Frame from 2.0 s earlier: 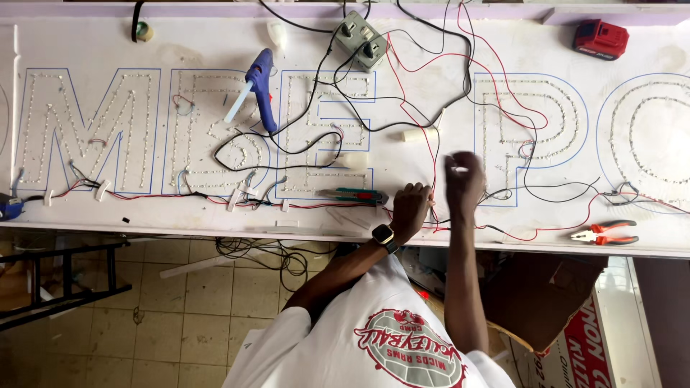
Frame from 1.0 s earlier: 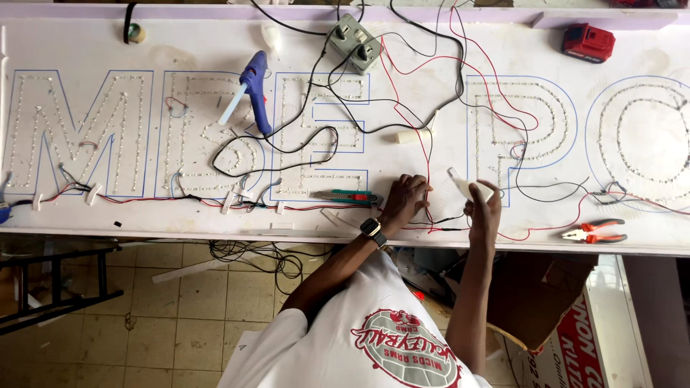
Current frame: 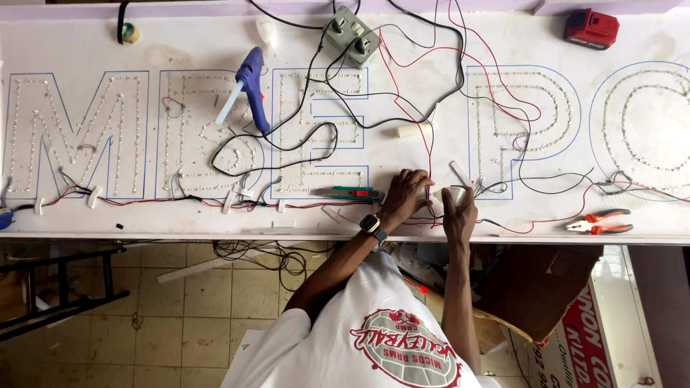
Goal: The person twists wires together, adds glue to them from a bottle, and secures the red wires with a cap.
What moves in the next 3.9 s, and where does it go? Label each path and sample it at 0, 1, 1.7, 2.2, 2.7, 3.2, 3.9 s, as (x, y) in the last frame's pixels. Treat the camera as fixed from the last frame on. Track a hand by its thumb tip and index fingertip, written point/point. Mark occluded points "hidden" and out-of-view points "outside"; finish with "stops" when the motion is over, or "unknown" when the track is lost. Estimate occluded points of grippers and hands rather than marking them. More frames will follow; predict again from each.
small white glue bottle: (454, 195) (443, 196) (470, 188) (467, 148) (462, 150) stops
small white plastic strip: (458, 172) (458, 172) (458, 172) (456, 175) (454, 178) (431, 187) (428, 183)
right hand: (444, 189)/(454, 190) (434, 190)/(443, 187) (475, 184)/(478, 183) (460, 154)/(479, 143) (451, 180)/(460, 182) (431, 196)/(433, 194) (422, 192)/(443, 193)

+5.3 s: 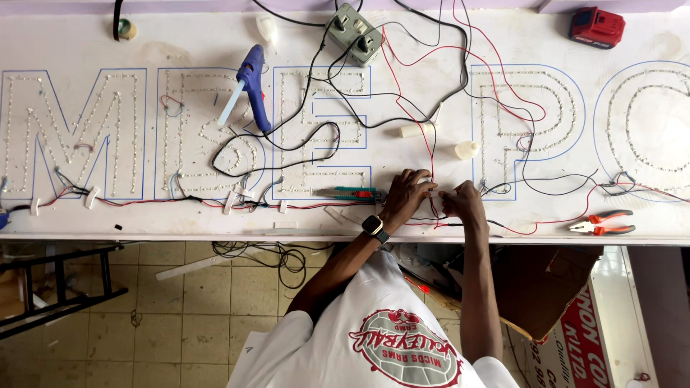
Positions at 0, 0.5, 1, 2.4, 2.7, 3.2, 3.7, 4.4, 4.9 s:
small white plastic strip: (429, 182) (429, 181) (429, 180) hidden hidden (439, 185) (440, 193) stops
right hand: (440, 192)/(454, 194) (440, 192)/(453, 196) (439, 192)/(453, 195) (437, 190)/(453, 194) (442, 193)/(454, 195) (443, 194)/(450, 193) (439, 197)/(439, 194) (435, 207)/(436, 193) (436, 203)/(436, 193)

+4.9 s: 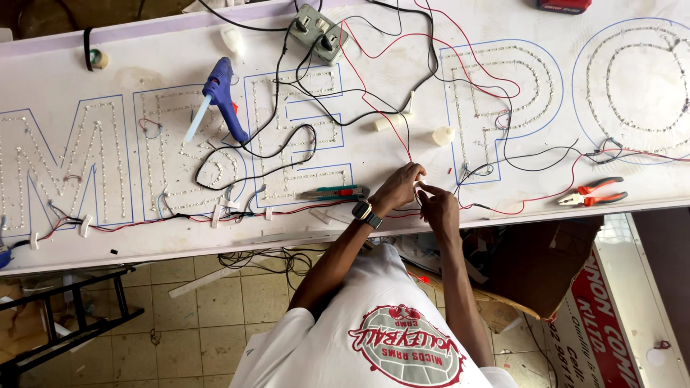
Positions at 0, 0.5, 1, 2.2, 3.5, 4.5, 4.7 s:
left hand: (417, 187)/(424, 175) (411, 191)/(424, 175) (422, 181)/(425, 177) (410, 212)/(407, 210) (392, 209)/(389, 213) (414, 209)/(410, 212) (414, 207)/(416, 211)
right hand: (418, 194)/(418, 184) (433, 180)/(432, 179) (431, 182)/(431, 182) (440, 195)/(440, 182) (422, 211)/(424, 198) (428, 210)/(429, 195) (429, 211)/(431, 196)

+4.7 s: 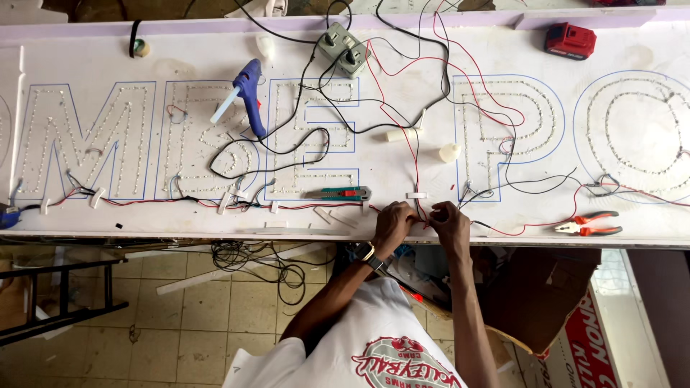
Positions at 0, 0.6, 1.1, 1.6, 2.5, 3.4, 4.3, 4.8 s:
red and black wires: (423, 220) (426, 217) (433, 221) (433, 221) (425, 223) (447, 223) stops
left hand: (415, 216)/(416, 221) (416, 220)/(421, 218) (426, 227)/(423, 227) (428, 225)/(428, 224) (400, 225)/(403, 221) (438, 223)/(441, 220) stops
right hand: (429, 223)/(432, 209) (425, 220)/(433, 211) (442, 212)/(441, 209) (439, 216)/(439, 212) (439, 226)/(443, 218) (453, 223)/(455, 216) (454, 224)/(454, 215) (448, 225)/(456, 209)

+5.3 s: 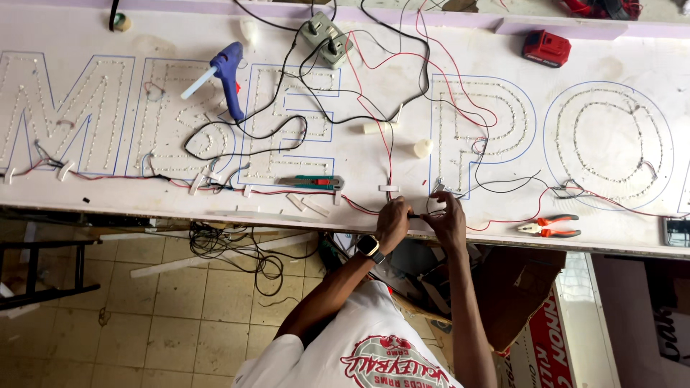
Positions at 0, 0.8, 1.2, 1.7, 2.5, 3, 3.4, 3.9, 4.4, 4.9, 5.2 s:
red and black wires: (418, 216) (415, 215) (413, 214) (415, 214) (416, 211) (404, 214) stops
left hand: (407, 217)/(410, 215) (406, 220)/(409, 216) (405, 218)/(409, 215) (406, 218)/(410, 214) (408, 214)/(415, 211) (380, 215)/(380, 212) (380, 212)/(381, 213) (378, 212)/(380, 215) (378, 214)/(381, 216) (371, 207)/(376, 200) (387, 215)/(390, 214)
right hand: (418, 217)/(432, 196) (421, 218)/(422, 215) (420, 219)/(420, 214) (418, 216)/(422, 214) (416, 215)/(422, 212) (416, 217)/(423, 214) (413, 214)/(422, 214) (412, 214)/(419, 212) (419, 201)/(422, 206) (428, 199)/(432, 205) (428, 201)/(429, 204)

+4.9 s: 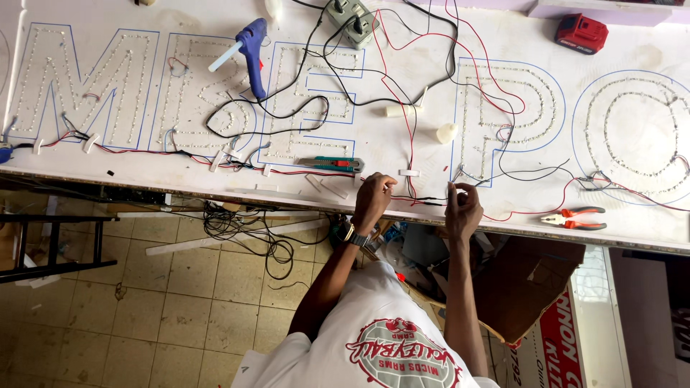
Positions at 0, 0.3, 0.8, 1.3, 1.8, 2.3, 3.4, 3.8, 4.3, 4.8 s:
small white glue bottle: (445, 134) (445, 134) (445, 134) (445, 134) (445, 134) (442, 139) (425, 186) (420, 187) (423, 186) (427, 187)
red and black wires: (420, 199) (424, 199) (407, 194) (408, 198) (407, 196) (420, 200) (411, 201) stops
left hand: (390, 191)/(396, 184) (406, 199)/(409, 199) (401, 196)/(406, 191) (404, 201)/(404, 199) (399, 200)/(398, 203) (403, 199)/(404, 200) (398, 202)/(392, 189) (401, 201)/(395, 189) stops
right hand: (451, 185)/(453, 191) (450, 186)/(450, 190) (408, 198)/(413, 198) (409, 202)/(409, 197) (408, 200)/(408, 197) (433, 141)/(448, 133) (413, 186)/(421, 180) stops

